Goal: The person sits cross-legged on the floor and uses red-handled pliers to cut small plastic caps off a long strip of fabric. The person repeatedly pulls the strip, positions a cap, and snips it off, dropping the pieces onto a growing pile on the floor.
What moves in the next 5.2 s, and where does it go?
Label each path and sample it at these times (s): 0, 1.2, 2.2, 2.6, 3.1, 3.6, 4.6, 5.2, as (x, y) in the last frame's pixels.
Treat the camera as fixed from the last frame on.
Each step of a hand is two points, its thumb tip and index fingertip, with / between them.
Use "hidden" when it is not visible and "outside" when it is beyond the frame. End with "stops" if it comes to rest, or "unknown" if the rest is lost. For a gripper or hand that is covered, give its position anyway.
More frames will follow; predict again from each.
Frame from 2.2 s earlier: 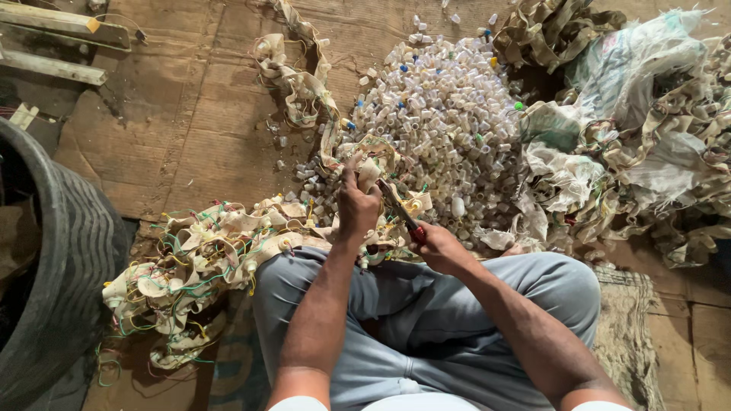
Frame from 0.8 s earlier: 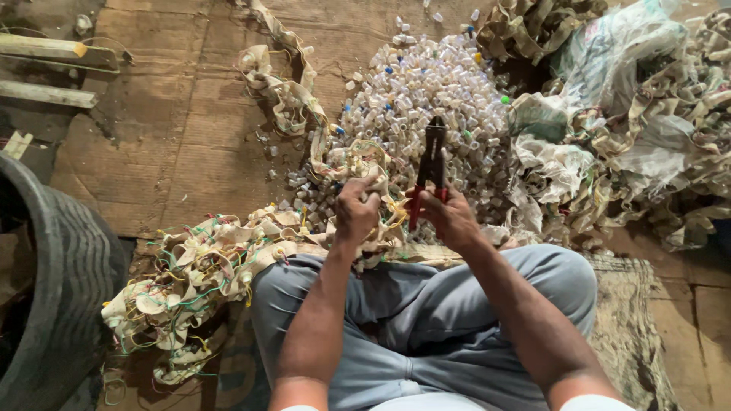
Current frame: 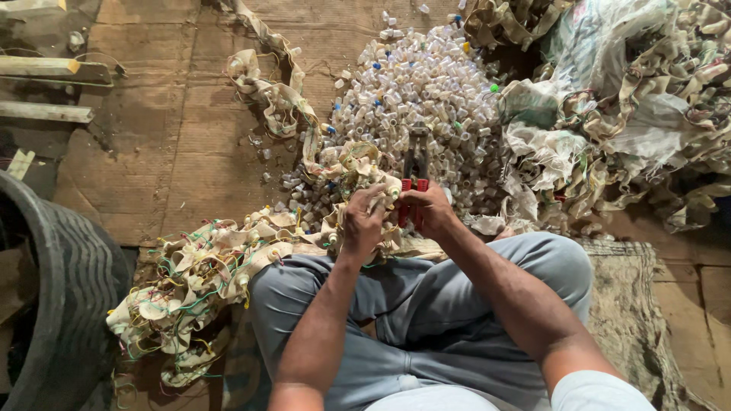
red-handled pliers: (416, 175) (404, 168) (413, 173) (418, 185) (399, 210) (395, 212) (396, 213) (411, 198)
long beige fabric strip with wires and caps: (375, 186) (369, 185) (371, 196) (367, 192) (359, 183) (357, 183) (359, 178) (359, 189)
left hand: (385, 202)/(384, 184) (379, 199)/(374, 192) (389, 202)/(387, 197) (372, 191)/(367, 187) (357, 187)/(354, 176) (362, 191)/(361, 181) (364, 190)/(365, 186) (350, 183)/(349, 176)
right hand: (404, 195)/(406, 190) (396, 193)/(402, 177) (401, 195)/(408, 183) (412, 190)/(412, 188) (409, 230)/(405, 217) (406, 231)/(399, 212) (388, 233)/(387, 228) (406, 210)/(412, 219)

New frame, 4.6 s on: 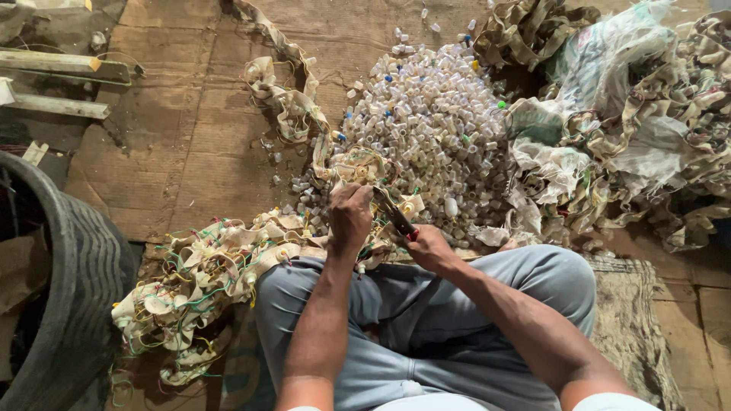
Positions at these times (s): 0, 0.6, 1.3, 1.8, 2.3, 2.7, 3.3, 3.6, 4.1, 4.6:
red-handled pliers: (399, 218) (414, 203) (417, 198) (418, 186) (413, 188) (422, 178) (427, 177) (422, 179) (420, 185) (429, 197)
long beige fabric strip with wires and caps: (363, 183) (363, 193) (352, 197) (368, 199) (378, 198) stops
left hand: (368, 194)/(369, 190) (355, 186)/(354, 180) (344, 187)/(338, 183) (358, 193)/(358, 185) (383, 206)/(373, 194) (387, 210)/(383, 193) (396, 211)/(388, 197) (394, 207)/(395, 194) (393, 210)/(394, 202) (386, 201)/(388, 197)
right hand: (390, 237)/(390, 232) (409, 215)/(414, 224) (415, 209)/(409, 210) (403, 206)/(412, 204) (397, 208)/(403, 202) (397, 203)/(410, 189) (406, 197)/(417, 183) (406, 200)/(412, 187) (403, 203)/(413, 191) (419, 204)/(425, 202)

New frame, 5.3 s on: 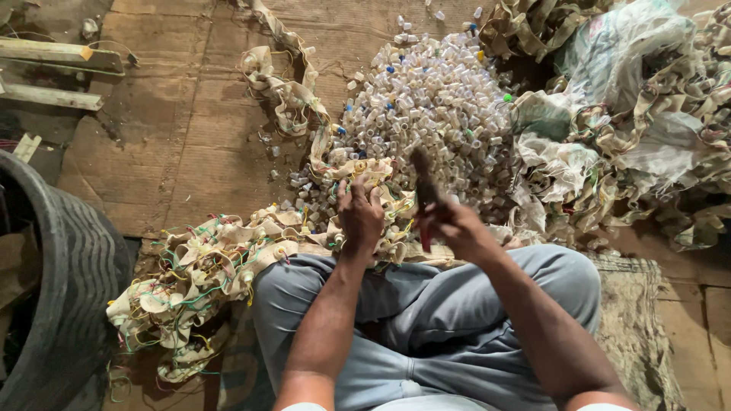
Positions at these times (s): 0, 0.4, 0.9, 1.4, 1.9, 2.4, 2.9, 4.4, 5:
red-handled pliers: (427, 195) (403, 213) (404, 217) (401, 226) (398, 215) (413, 194) (421, 201) (494, 157) (521, 160)
long beige fabric strip with wires and caps: (370, 180) (366, 180) (368, 178) (367, 177) (367, 176) (370, 177) (360, 187) (384, 190) (351, 226)
left hand: (375, 189)/(366, 176) (375, 189)/(365, 177) (371, 200)/(372, 169) (374, 194)/(368, 173) (373, 196)/(367, 170) (368, 186)/(359, 168) (341, 178)/(337, 181) (376, 249)/(350, 197) (210, 263)/(201, 240)
right hand: (429, 225)/(426, 215) (414, 240)/(402, 220) (427, 241)/(410, 218) (398, 243)/(403, 238) (409, 238)/(398, 218) (407, 211)/(408, 225) (417, 208)/(420, 220) (508, 144)/(497, 141) (546, 144)/(536, 140)

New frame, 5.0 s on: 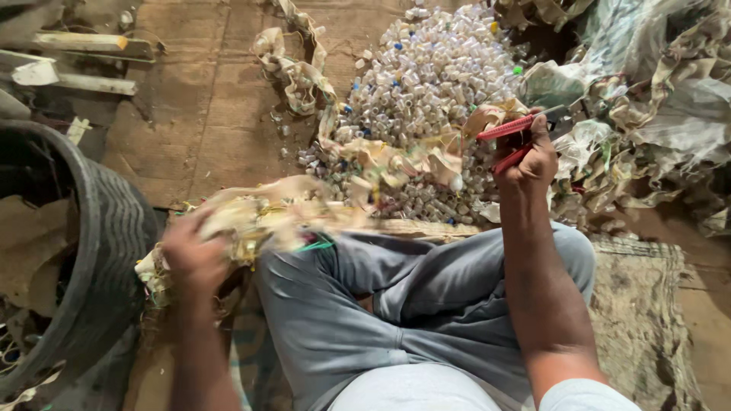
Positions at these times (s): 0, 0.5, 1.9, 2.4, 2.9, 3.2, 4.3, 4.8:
red-handled pliers: (520, 135) (471, 148) (409, 181) (422, 170) (458, 130) (485, 135) (412, 174) (395, 166)
long beige fabric strip with wires and caps: (343, 200) (306, 205) (349, 187) (353, 168) (382, 185) (360, 176) (347, 166) (372, 160)
left hand: (213, 232)/(206, 211) (41, 354)/outside (309, 195)/(309, 205) (344, 151)/(351, 151) (379, 218)/(373, 187) (304, 204)/(298, 198) (339, 168)/(350, 166) (366, 178)/(373, 175)
right hand: (545, 117)/(535, 113) (482, 130)/(472, 130) (409, 175)/(397, 173) (410, 175)/(410, 169) (463, 126)/(446, 121) (495, 122)/(480, 120) (405, 166)/(401, 171) (379, 176)/(385, 164)

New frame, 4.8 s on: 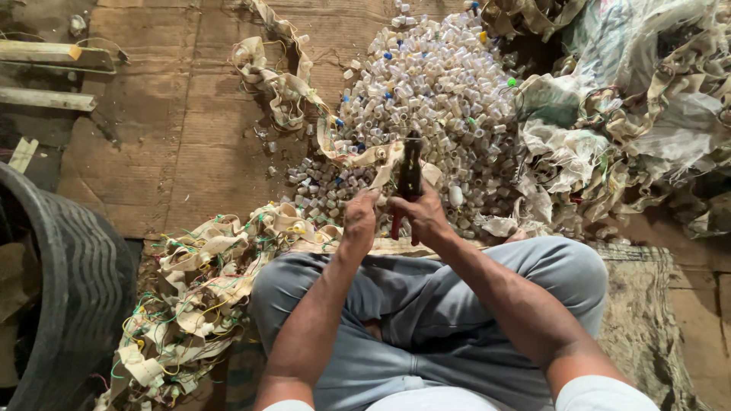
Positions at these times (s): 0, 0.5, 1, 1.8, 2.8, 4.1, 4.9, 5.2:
red-handled pliers: (408, 185) (423, 183) (415, 180) (431, 207) (407, 220) (431, 197) (449, 179) (438, 179)
long beige fabric strip with wires and caps: (382, 178) (379, 179) (384, 178) (370, 177) (368, 171) (391, 180) (408, 185) (404, 178)
left hand: (375, 195)/(381, 192) (372, 190)/(369, 181) (389, 194)/(383, 183) (384, 192)/(379, 186) (376, 188)/(372, 182) (380, 191)/(381, 187) (399, 207)/(396, 203) (390, 197)/(393, 208)
right hand: (392, 196)/(396, 182) (401, 197)/(417, 183) (396, 199)/(404, 181) (419, 200)/(421, 196) (411, 239)/(404, 222) (417, 205)/(419, 204) (433, 180)/(438, 171) (420, 197)/(425, 188)

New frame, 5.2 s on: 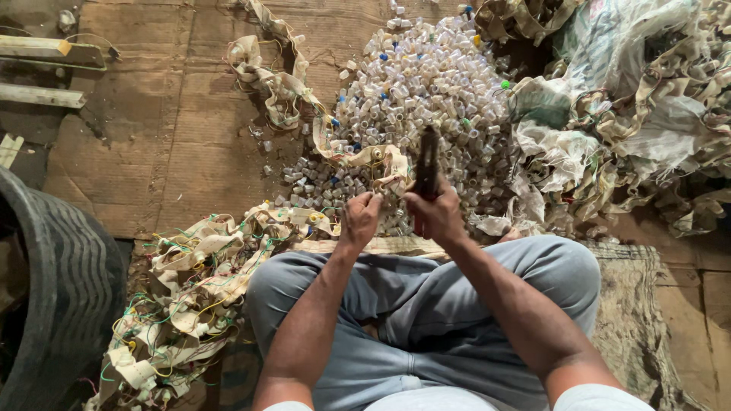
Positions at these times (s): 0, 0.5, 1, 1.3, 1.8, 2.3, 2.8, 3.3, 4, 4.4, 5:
red-handled pliers: (426, 177) (426, 179) (418, 179) (413, 177) (425, 177) (419, 193) (412, 201) (394, 201) (383, 214) stops
long beige fabric strip with wires and caps: (393, 176) (396, 181) (384, 175) (385, 177) (367, 178) (356, 177) (345, 175) (336, 174) (346, 172) (341, 172) (337, 178)
left hand: (379, 194)/(382, 206) (388, 212)/(392, 208) (377, 198)/(377, 185) (390, 202)/(384, 187) (380, 191)/(371, 173) (371, 187)/(357, 174) (359, 178)/(343, 169) (349, 174)/(334, 166) (356, 182)/(339, 170) stops
right hand: (408, 194)/(413, 186) (409, 193)/(416, 179) (399, 200)/(408, 192) (396, 196)/(405, 189) (406, 190)/(413, 181) (408, 195)/(410, 190) (408, 202)/(405, 201) (395, 227)/(389, 220) (395, 247)/(390, 243) (394, 242)/(381, 224) (380, 229)/(387, 243)

